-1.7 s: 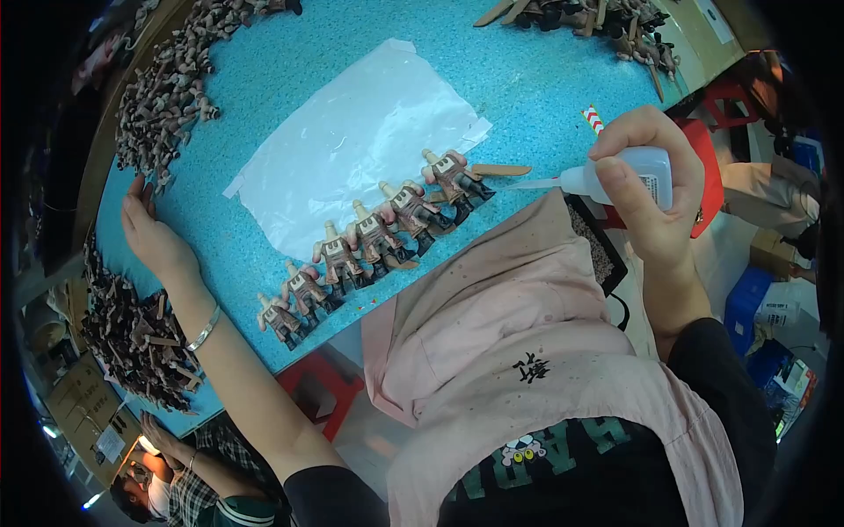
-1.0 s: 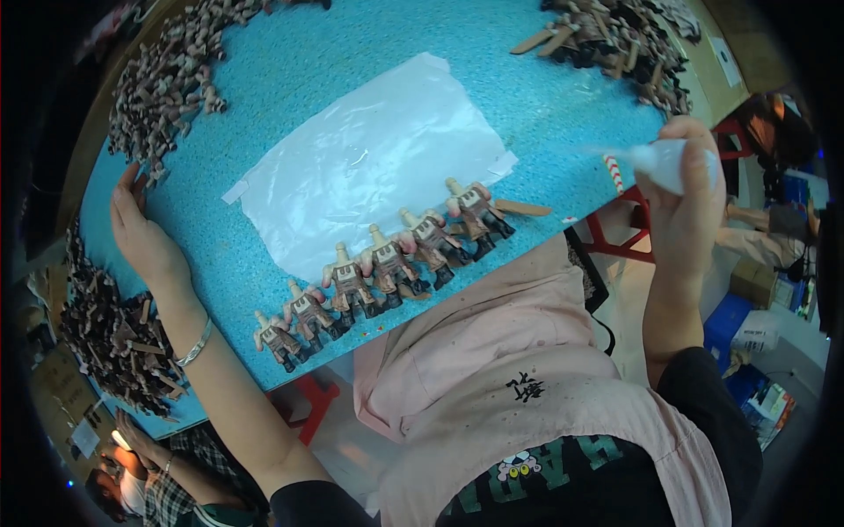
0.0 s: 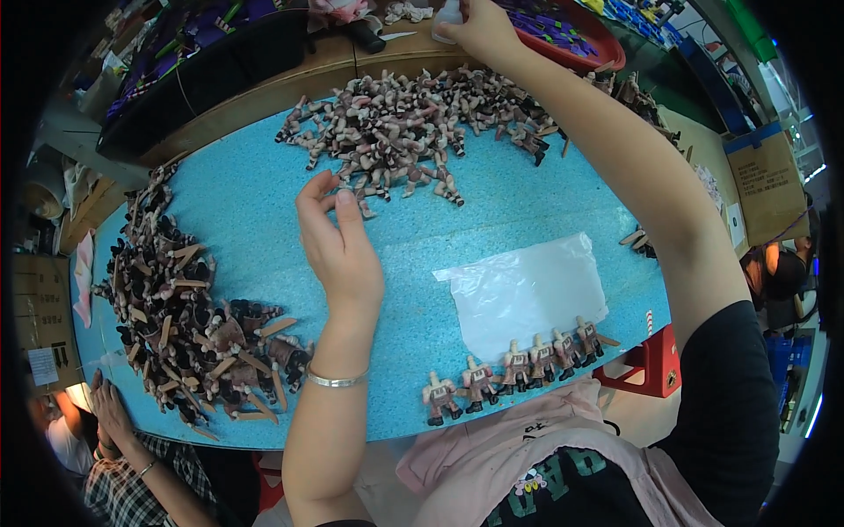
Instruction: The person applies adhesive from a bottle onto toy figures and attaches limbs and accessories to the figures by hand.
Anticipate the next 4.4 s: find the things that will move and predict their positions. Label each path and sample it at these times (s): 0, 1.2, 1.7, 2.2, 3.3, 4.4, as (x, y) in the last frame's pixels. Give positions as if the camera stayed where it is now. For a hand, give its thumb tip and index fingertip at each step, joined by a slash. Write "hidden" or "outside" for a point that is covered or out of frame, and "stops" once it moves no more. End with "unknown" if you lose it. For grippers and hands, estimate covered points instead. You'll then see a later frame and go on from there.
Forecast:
headless toy figure with sword: (440, 398) (440, 398) (440, 398) (435, 396) (524, 423) (527, 423)
small toy limb piece: hidden (607, 242) (572, 294) (546, 268) (535, 431) (522, 429)
left hand: (345, 194)/(329, 176) (264, 204)/(250, 192) (426, 404)/(410, 361) (417, 415)/(411, 377) (514, 438)/(507, 400) (508, 427)/(514, 412)
right hand: (441, 22)/(452, 2) (597, 250)/(600, 243) (567, 297)/(564, 285) (542, 272)/(539, 261) (544, 436)/(537, 421) (531, 434)/(527, 420)

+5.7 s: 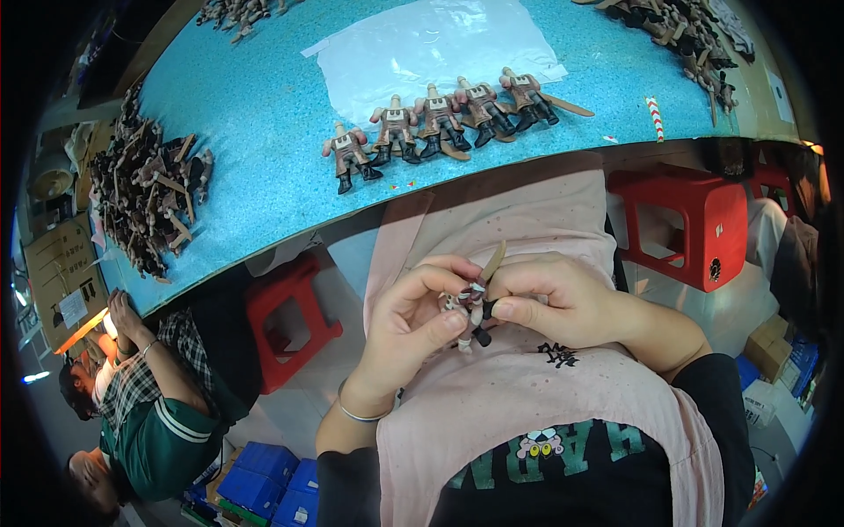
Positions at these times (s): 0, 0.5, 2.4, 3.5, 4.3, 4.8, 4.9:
headless toy figure with sword: (475, 308) (465, 298) (407, 257) (402, 266) hidden hidden hidden
small toy limb piece: (467, 314) (470, 311) (410, 268) (403, 280) hidden hidden hidden
left hand: (460, 323)/(465, 292) (487, 334)/(465, 270) (420, 290)/(410, 254) (413, 296)/(400, 261) (170, 193)/(122, 175) (356, 210)/(334, 145) (362, 207)/(343, 143)
right hand: (496, 314)/(506, 316) (493, 324)/(484, 286) outside outside (464, 10)/outside (471, 19)/(462, 7) (478, 15)/(469, 7)

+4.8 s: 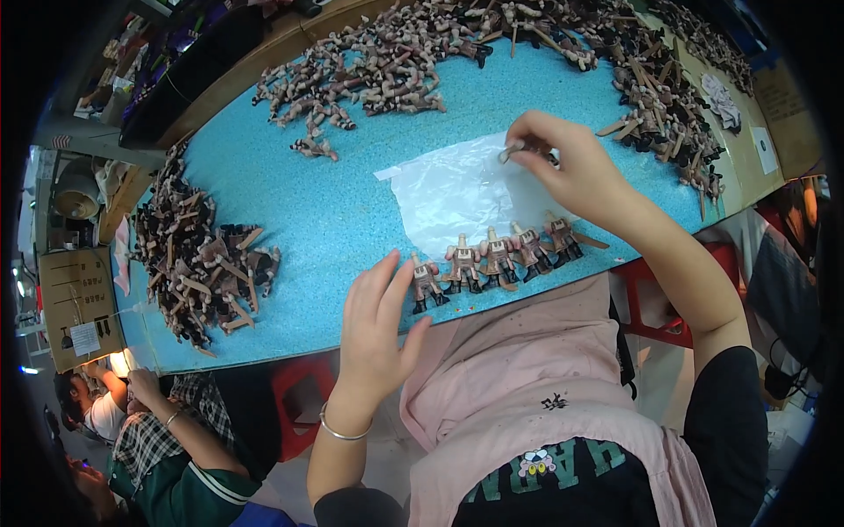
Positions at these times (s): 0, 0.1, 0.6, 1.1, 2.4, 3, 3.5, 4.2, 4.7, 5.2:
headless toy figure with sword: (425, 282) (425, 283) (389, 278) (516, 318) (518, 325) (544, 389) (535, 380) (524, 375) (301, 331) (248, 282)
small toy limb piece: (525, 150) (529, 152) (574, 250) (520, 342) (511, 348) (519, 396) (522, 393) (517, 385) (310, 335) hidden
left hand: (417, 317)/(406, 265) (421, 315)/(414, 264) (370, 313)/(364, 266) (495, 358)/(497, 309) (495, 353)/(484, 329) (511, 399)/(506, 366) (530, 413)/(502, 356) (530, 412)/(524, 371) (331, 334)/(307, 317) (280, 282)/(255, 266)
right hand: (520, 158)/(513, 146) (529, 161)/(522, 151) (591, 240)/(559, 236) (535, 352)/(525, 329) (537, 347)/(536, 312) (540, 392)/(543, 394) (532, 404)/(533, 375) (537, 384)/(530, 335) (482, 137)/(471, 123) (459, 102)/(451, 88)

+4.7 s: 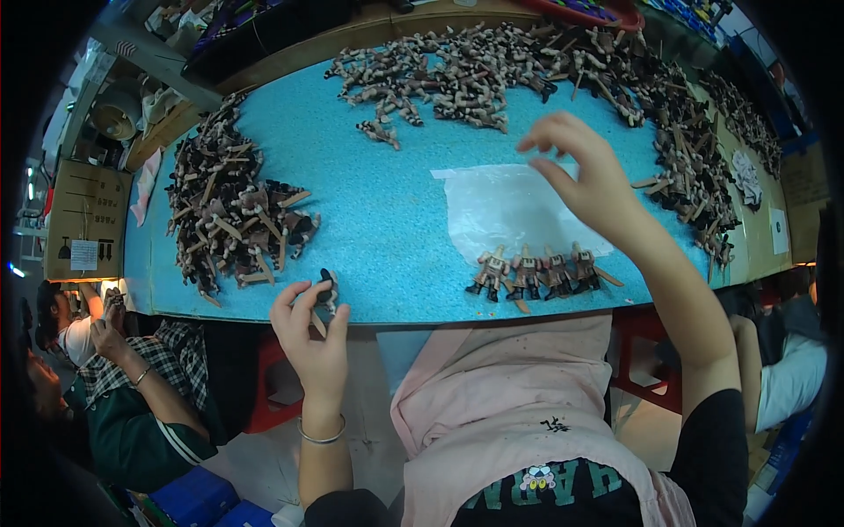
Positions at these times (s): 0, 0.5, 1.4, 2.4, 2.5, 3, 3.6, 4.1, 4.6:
headless toy figure with sword: (324, 299) (281, 241) hidden hidden hidden hidden hidden hidden hidden
headless toy figure with sword: (493, 274) (493, 274) (496, 277) (455, 326) (473, 341) (500, 336) (500, 332) (501, 336) (509, 376)
small toy limb piece: hidden (508, 117) (559, 121) (569, 183) (566, 199) (509, 354) (505, 350) (504, 350) (499, 379)
left hand: (346, 313)/(328, 290) (306, 252)/(286, 229) (478, 306)/(503, 253) (453, 353)/(441, 298) (471, 366)/(461, 308) (503, 370)/(500, 309) (499, 369)/(498, 315) (489, 352)/(493, 329) (488, 380)/(488, 357)
right hand: (535, 164)/(529, 149) (515, 129)/(511, 115) (546, 121)/(545, 109) (559, 194)/(554, 182) (567, 208)/(558, 201) (524, 364)/(511, 341) (515, 363)/(507, 342) (519, 359)/(514, 334) (529, 373)/(522, 389)

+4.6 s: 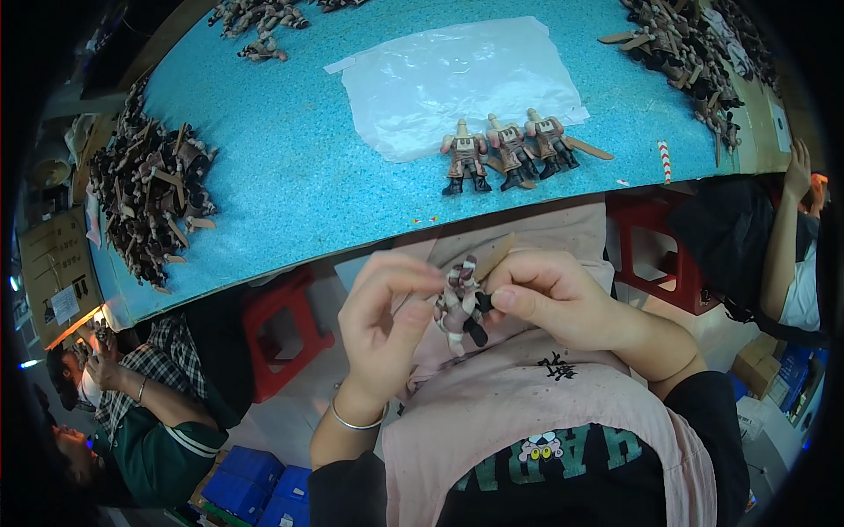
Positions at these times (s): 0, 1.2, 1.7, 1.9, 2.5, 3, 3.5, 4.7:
headless toy figure with sword: (468, 303) (471, 295) (462, 276) (378, 252) (220, 227) (191, 205) hidden hidden
headless toy figure with sword: (464, 157) (464, 157) (464, 157) (464, 157) (464, 157) (464, 157) (464, 157) (447, 246)
small toy limb piece: (456, 308) (475, 314) (463, 296) (382, 274) (229, 241) hidden hidden hidden
small toy limb piece: hidden hidden hidden hidden outside outside (500, 25) (466, 268)
left hand: (443, 310)/(437, 280) (485, 358)/(482, 291) (481, 329)/(472, 278) (410, 296)/(387, 255) (251, 239)/(222, 224) (213, 209)/(177, 188) (456, 224)/(449, 146) (463, 286)/(441, 215)
right hand: (493, 296)/(492, 317) (492, 321)/(482, 261) (495, 292)/(482, 237) (521, 165)/(502, 137) outside outside (490, 34)/(485, 19) (487, 279)/(461, 253)

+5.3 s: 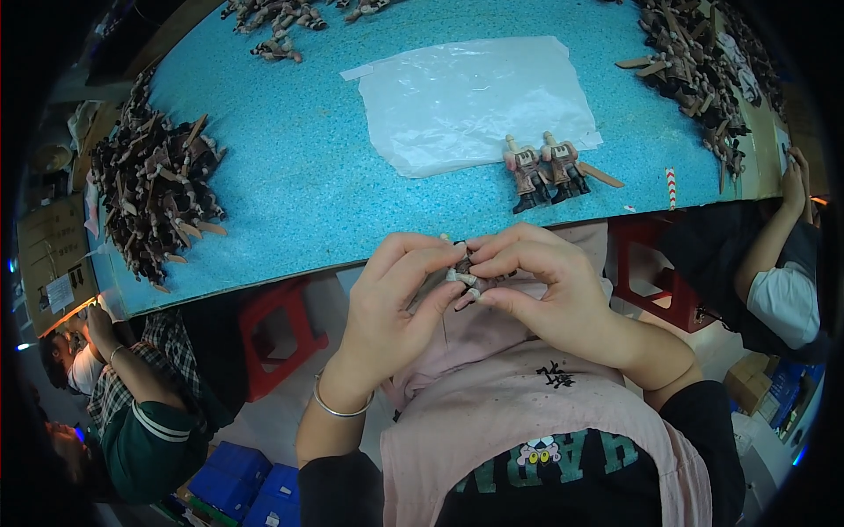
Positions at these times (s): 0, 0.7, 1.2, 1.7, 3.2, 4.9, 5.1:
headless toy figure with sword: (463, 263) (469, 290) (486, 324) (484, 312) (210, 249) hidden hidden
headless toy figure with sword: (525, 171) (525, 171) (525, 171) (525, 171) (525, 171) (449, 207) (447, 247)
small toy limb piece: (471, 286) (458, 291) (475, 327) (479, 329) (230, 259) hidden hidden
small toy limb piece: hidden hidden hidden hidden (415, 1) (539, 95) (499, 209)
left hand: (455, 288)/(458, 252) (433, 312)/(421, 283) (479, 335)/(474, 304) (491, 366)/(486, 292) (251, 259)/(213, 236) (456, 247)/(440, 179) (442, 278)/(431, 216)
right hand: (487, 298)/(479, 274) (500, 297)/(490, 311) (498, 327)/(508, 320) (498, 334)/(491, 281) outside (544, 95)/(514, 89) (523, 212)/(489, 201)

